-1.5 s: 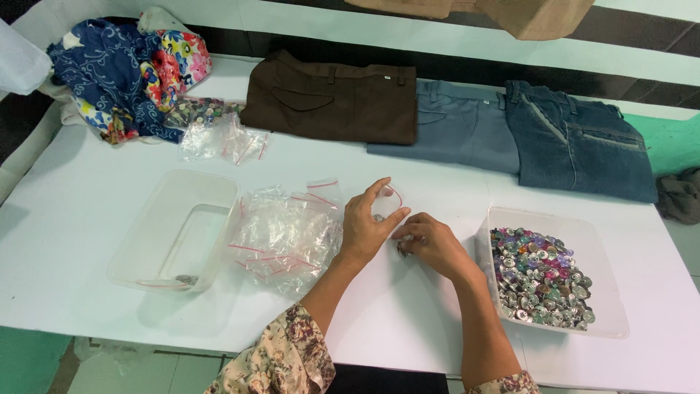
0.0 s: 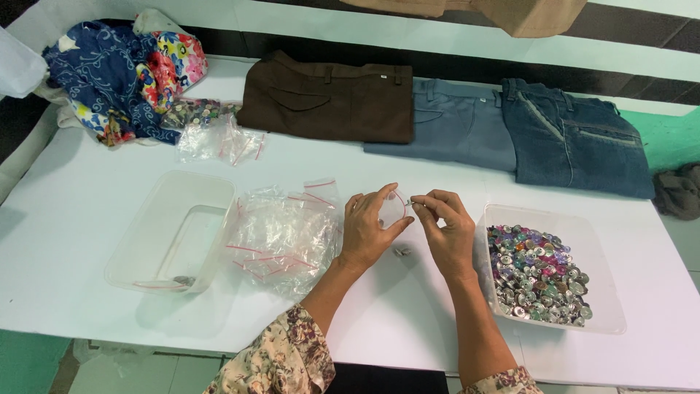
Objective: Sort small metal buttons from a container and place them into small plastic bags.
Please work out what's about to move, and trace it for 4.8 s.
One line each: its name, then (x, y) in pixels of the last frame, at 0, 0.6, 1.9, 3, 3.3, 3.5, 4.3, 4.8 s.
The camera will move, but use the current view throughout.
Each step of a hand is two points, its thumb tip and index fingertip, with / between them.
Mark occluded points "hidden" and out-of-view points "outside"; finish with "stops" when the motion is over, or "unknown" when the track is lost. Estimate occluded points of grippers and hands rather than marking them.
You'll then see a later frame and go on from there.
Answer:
small clear zip bag with red seal: (392, 211) (392, 210) (375, 196) (394, 211) (394, 211) (394, 211) (396, 214) (380, 207)
few small metal buttons: (401, 252) (401, 252) (403, 248) (413, 206) (412, 205) (412, 205) hidden hidden
left hand: (412, 220)/(395, 183) (412, 220)/(396, 185) (398, 200)/(376, 175) (413, 220)/(398, 184) (412, 221)/(398, 185) (413, 220)/(398, 185) (415, 225)/(402, 190) (399, 200)/(373, 186)
right hand: (417, 205)/(416, 199) (418, 205)/(415, 199) (400, 259)/(397, 248) (412, 210)/(410, 196) (411, 210)/(411, 196) (410, 210)/(410, 195) (414, 208)/(413, 193) (379, 233)/(390, 212)

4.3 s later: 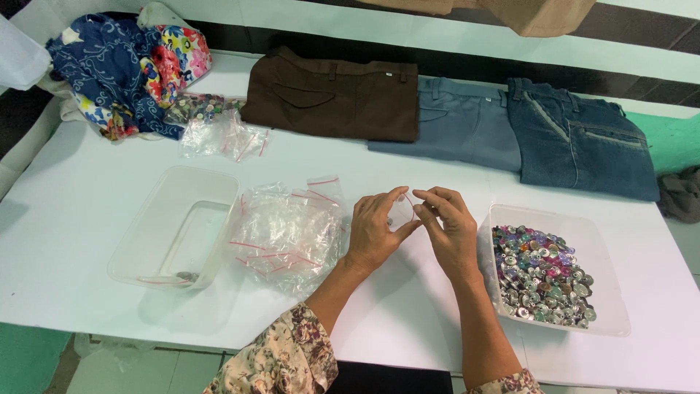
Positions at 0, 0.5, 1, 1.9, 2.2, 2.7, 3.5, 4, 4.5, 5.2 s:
small clear zip bag with red seal: (400, 212) (385, 205) (419, 195) (409, 191) (410, 193) (423, 195) (417, 201) (424, 203) (424, 202) (418, 207)
left hand: (419, 224)/(406, 188) (404, 199)/(378, 184) (410, 210)/(397, 184) (405, 200)/(405, 194) (402, 197)/(404, 195) (412, 209)/(411, 205) (403, 204)/(405, 212) (406, 201)/(408, 203) (414, 207)/(413, 214) (412, 206)/(411, 213)
right hand: (419, 207)/(418, 192) (382, 232)/(394, 211) (426, 203)/(420, 196) (404, 218)/(407, 198) (408, 209)/(409, 202) (414, 207)/(415, 198) (425, 198)/(416, 202) (425, 198)/(416, 204) (438, 193)/(422, 200) (430, 195)/(419, 210)

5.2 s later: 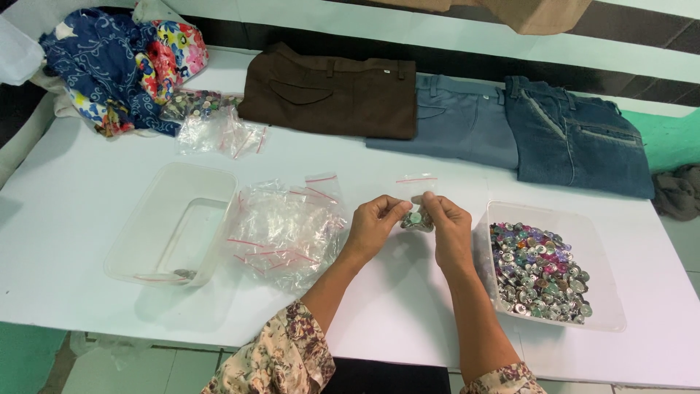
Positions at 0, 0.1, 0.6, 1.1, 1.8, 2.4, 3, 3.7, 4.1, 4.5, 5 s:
small clear zip bag with red seal: (416, 204) (414, 204) (412, 205) (414, 207) (402, 203) (409, 208) (411, 208) (414, 214) (411, 212) (410, 214) (402, 210)
left hand: (409, 203)/(408, 210) (408, 202)/(407, 209) (406, 204)/(404, 210) (406, 210)/(404, 213) (397, 198)/(395, 206) (406, 200)/(405, 208) (411, 203)/(406, 205) (409, 205)/(407, 205) (408, 204)/(406, 204) (404, 203)/(402, 205) (400, 194)/(399, 198)
right hand: (428, 192)/(417, 207) (426, 189)/(413, 207) (406, 203)/(406, 201) (409, 201)/(409, 201) (393, 220)/(396, 218) (413, 202)/(412, 202) (419, 198)/(414, 199) (386, 218)/(389, 215) (385, 221)/(391, 222) (381, 231)/(387, 228) (399, 204)/(396, 218)

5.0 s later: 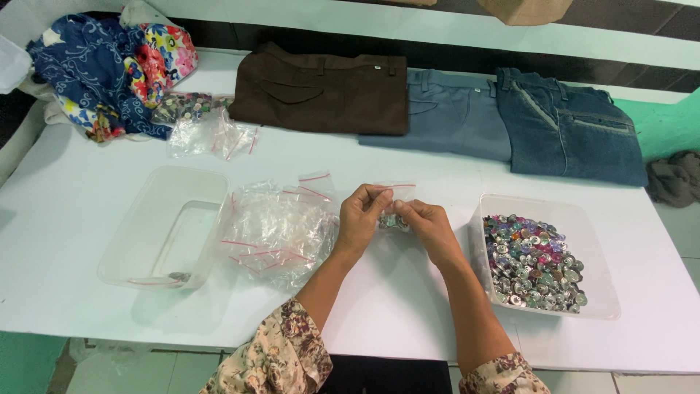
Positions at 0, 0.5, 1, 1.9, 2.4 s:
small clear zip bag with red seal: (394, 206) (398, 206) (398, 213) (397, 214) (336, 237)
left hand: (391, 190)/(391, 194) (395, 195)/(394, 199) (404, 203)/(401, 199) (394, 197)/(393, 201) (322, 219)/(328, 220)
right hand: (391, 200)/(388, 214) (404, 196)/(401, 198) (401, 197)/(399, 195) (408, 196)/(405, 198) (358, 209)/(357, 208)

